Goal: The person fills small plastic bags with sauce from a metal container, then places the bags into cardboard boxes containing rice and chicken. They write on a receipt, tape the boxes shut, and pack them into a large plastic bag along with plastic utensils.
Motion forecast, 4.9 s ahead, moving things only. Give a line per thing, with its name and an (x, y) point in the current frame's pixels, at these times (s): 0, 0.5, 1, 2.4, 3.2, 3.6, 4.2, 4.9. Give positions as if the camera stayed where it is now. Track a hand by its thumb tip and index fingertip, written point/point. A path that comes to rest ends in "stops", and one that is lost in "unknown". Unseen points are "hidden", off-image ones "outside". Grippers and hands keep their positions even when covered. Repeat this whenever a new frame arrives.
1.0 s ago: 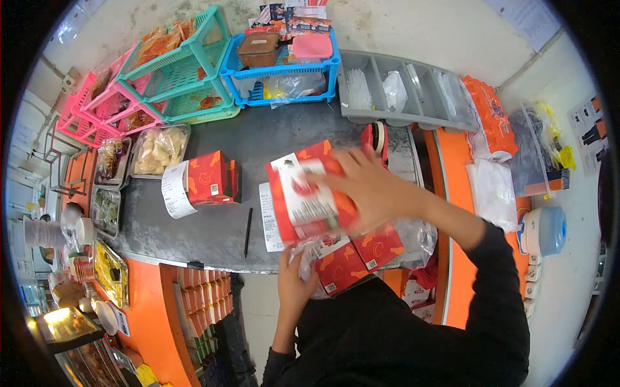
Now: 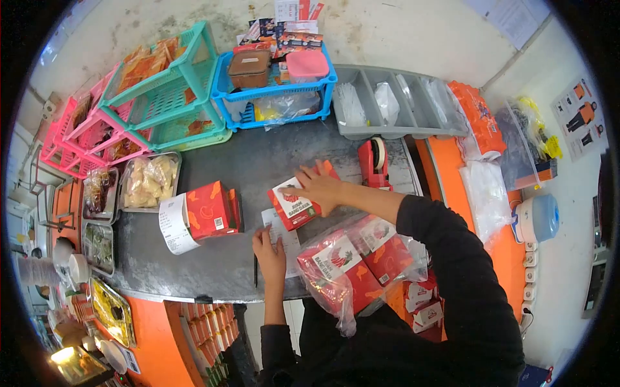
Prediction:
red food box: (304, 195) (388, 289) (377, 251) (385, 248) stops
white paper receipt: (281, 240) (292, 228) (389, 323) (345, 274) (337, 266) (343, 277) (354, 281) (366, 285)
large clear plastic bag: (360, 266) (360, 266) (360, 266) (349, 251) (343, 253) (347, 257) (366, 263) (430, 296)
left hand: (283, 242)/(268, 229) (290, 241)/(281, 221) (372, 326)/(355, 294) (341, 273)/(327, 253) (350, 272)/(337, 253) (345, 286)/(341, 270) (362, 350)/(359, 342) (448, 353)/(408, 330)
right hand: (318, 209)/(284, 186) (410, 318)/(402, 260) (402, 249)/(405, 223) (371, 272)/(369, 267) (322, 239)/(327, 231) (344, 243)/(338, 235) (367, 301)/(344, 288) (362, 294)/(346, 282)

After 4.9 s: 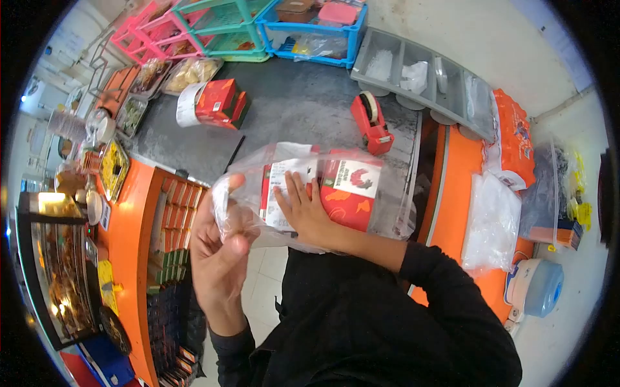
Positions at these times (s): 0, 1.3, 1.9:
white paper receipt: (289, 192) (287, 164) (287, 164)
large clear plastic bag: (305, 192) (304, 190) (320, 179)
left hand: (245, 231)/(237, 177) (263, 184)/(242, 137) (313, 199)/(315, 198)
right hand: (293, 214)/(280, 187) (377, 228)/(385, 165) (305, 221)/(301, 187)

